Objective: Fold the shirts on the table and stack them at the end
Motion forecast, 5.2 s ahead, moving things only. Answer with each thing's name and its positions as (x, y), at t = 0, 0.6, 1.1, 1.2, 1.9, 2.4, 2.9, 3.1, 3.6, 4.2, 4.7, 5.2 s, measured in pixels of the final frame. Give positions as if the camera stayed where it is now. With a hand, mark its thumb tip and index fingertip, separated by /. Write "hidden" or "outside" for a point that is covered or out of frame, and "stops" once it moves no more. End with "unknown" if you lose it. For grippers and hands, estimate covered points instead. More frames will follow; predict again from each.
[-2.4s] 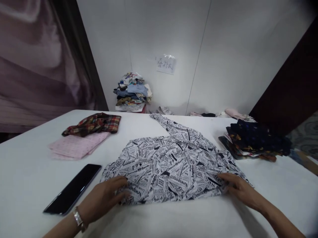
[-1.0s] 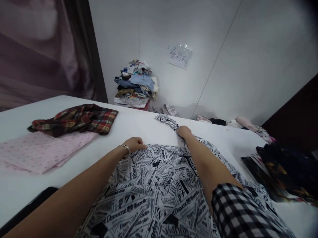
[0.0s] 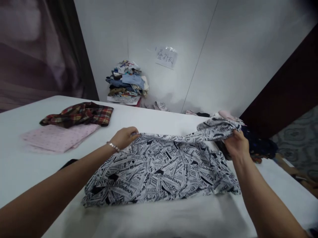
newspaper-print shirt: (164, 169) (168, 174) (166, 176) (167, 179) (165, 173) (165, 173) (165, 175) (165, 174) (162, 173) (163, 172) (167, 173) (164, 172)
left hand: (140, 136)/(137, 136) (133, 168)/(135, 172) unknown
right hand: (232, 131)/(236, 128) (247, 173)/(244, 170) (243, 161)/(242, 158) (224, 157)/(221, 149) (186, 156)/(183, 151) (181, 161)/(181, 152) (174, 171)/(171, 158) (174, 174)/(172, 160) (187, 155)/(184, 150) (198, 141)/(196, 142) (208, 146)/(210, 150) (202, 141)/(201, 139)

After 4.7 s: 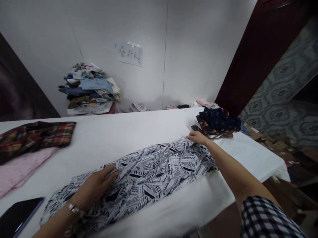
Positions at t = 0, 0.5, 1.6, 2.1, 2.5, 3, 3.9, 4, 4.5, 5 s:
newspaper-print shirt: (149, 177) (147, 176) (155, 175) (168, 169) (183, 167) (177, 166) (148, 182) stops
left hand: (118, 172)/(119, 171) (118, 164)/(116, 159) (80, 187)/(67, 183) (91, 196)/(86, 195) (141, 150)/(138, 153) (134, 161)/(125, 160) (97, 193)/(92, 189) (98, 192)/(92, 188) (98, 192)/(92, 188) (103, 180)/(98, 174)
right hand: (186, 136)/(189, 140) (180, 134)/(179, 132) (162, 164)/(160, 153) (155, 180)/(153, 167) (162, 167)/(158, 158) (167, 161)/(163, 151) (124, 200)/(124, 174) (118, 204)/(121, 176) unknown

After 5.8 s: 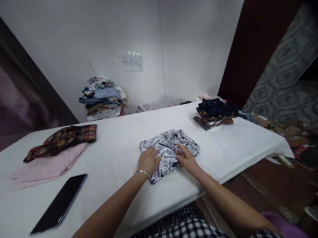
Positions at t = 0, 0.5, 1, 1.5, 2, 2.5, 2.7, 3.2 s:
newspaper-print shirt: (168, 152) (170, 155) (172, 154) (155, 127) (151, 171) (153, 170) (153, 172) (153, 175)
left hand: (160, 156)/(158, 151) (160, 140)/(157, 133) (164, 140)/(163, 131) (134, 131)/(124, 113) (136, 190)/(129, 170) (134, 167)/(129, 160) (134, 181)/(127, 167) (135, 167)/(133, 172)
right hand: (177, 156)/(177, 144) (182, 164)/(181, 167) (173, 159)/(177, 163) unknown

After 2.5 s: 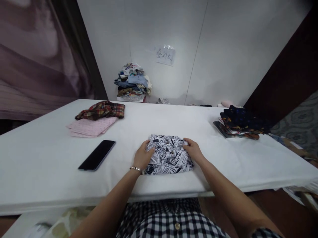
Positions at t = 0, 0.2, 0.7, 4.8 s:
newspaper-print shirt: (168, 155) (169, 155) (167, 158) (243, 113)
left hand: (154, 147)/(150, 140) (153, 157)/(148, 145) (154, 147)/(151, 151) unknown
right hand: (183, 145)/(183, 138) (188, 152)/(187, 144) (184, 147)/(181, 144) (263, 115)/(265, 114)

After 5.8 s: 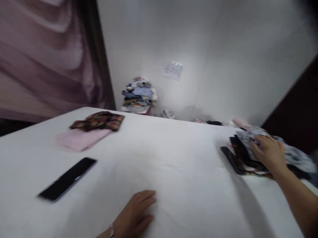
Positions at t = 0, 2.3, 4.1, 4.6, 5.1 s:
red and brown plaid shirt: (99, 122) (157, 177) (162, 174) (116, 111) (176, 131)
left hand: (149, 216)/(158, 202) outside (135, 182)/(135, 184) unknown
right hand: (250, 141)/(250, 137) (174, 162)/(173, 158) (191, 147)/(191, 142) (174, 99)/(168, 99) (218, 126)/(206, 126)

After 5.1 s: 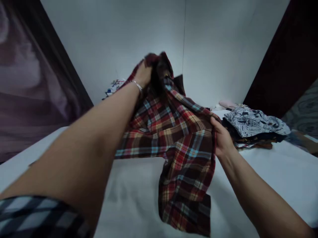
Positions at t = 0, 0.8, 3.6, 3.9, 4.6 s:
red and brown plaid shirt: (169, 132) (167, 148) (163, 167) (166, 166) (177, 162)
left hand: (161, 72)/(159, 66) (136, 170)/(137, 159) unknown
right hand: (209, 117)/(197, 119) (203, 184)/(204, 166) (228, 160)/(227, 156) (229, 153)/(226, 144) (192, 155)/(190, 152)

